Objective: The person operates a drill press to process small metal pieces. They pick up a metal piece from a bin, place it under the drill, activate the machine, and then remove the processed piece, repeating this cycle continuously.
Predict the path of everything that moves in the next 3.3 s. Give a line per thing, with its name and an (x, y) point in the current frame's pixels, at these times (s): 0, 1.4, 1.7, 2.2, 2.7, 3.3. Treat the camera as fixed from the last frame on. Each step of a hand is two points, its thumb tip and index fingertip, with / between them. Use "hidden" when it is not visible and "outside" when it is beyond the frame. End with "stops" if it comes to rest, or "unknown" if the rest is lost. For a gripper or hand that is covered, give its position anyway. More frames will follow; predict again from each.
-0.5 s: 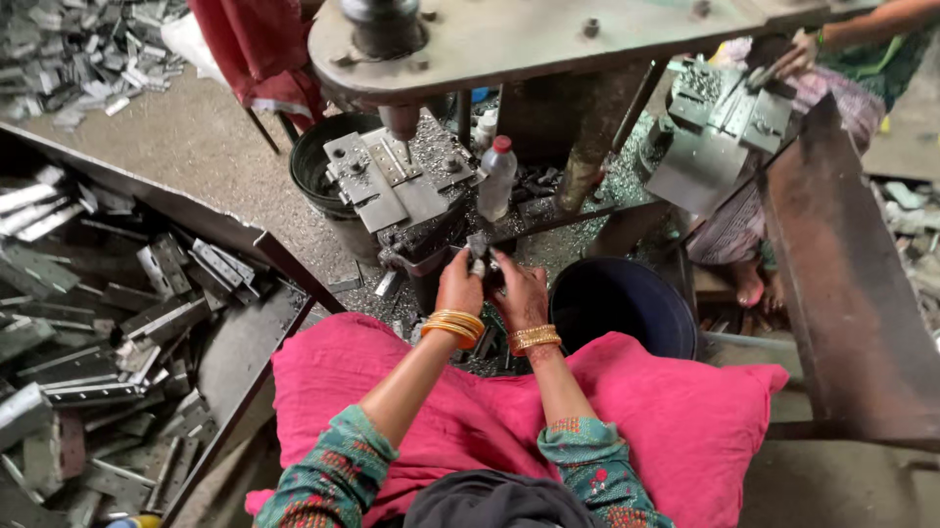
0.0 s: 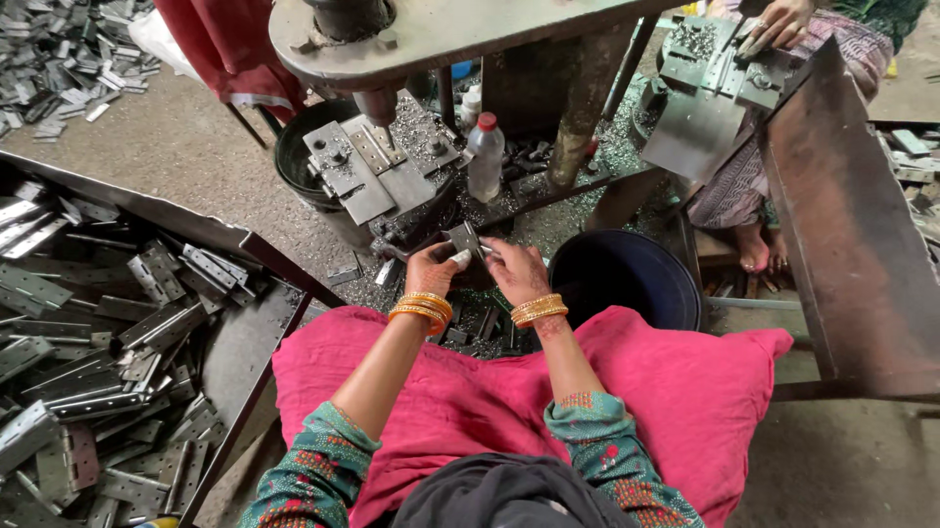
small steel hinge: (467, 242) (390, 174) (385, 162) (379, 154) (379, 150) (376, 140)
drill press metal lever: hidden (478, 240) (481, 243) (488, 262) (483, 251) (490, 259)
left hand: (466, 251)/(463, 239) (427, 211)/(410, 197) (429, 204)/(408, 195) (416, 187)/(399, 177) (407, 180)/(395, 168) (405, 183)/(398, 175)
right hand: (487, 261)/(482, 237) (497, 263)/(500, 236) (503, 268)/(503, 239) (519, 273)/(517, 263) stops

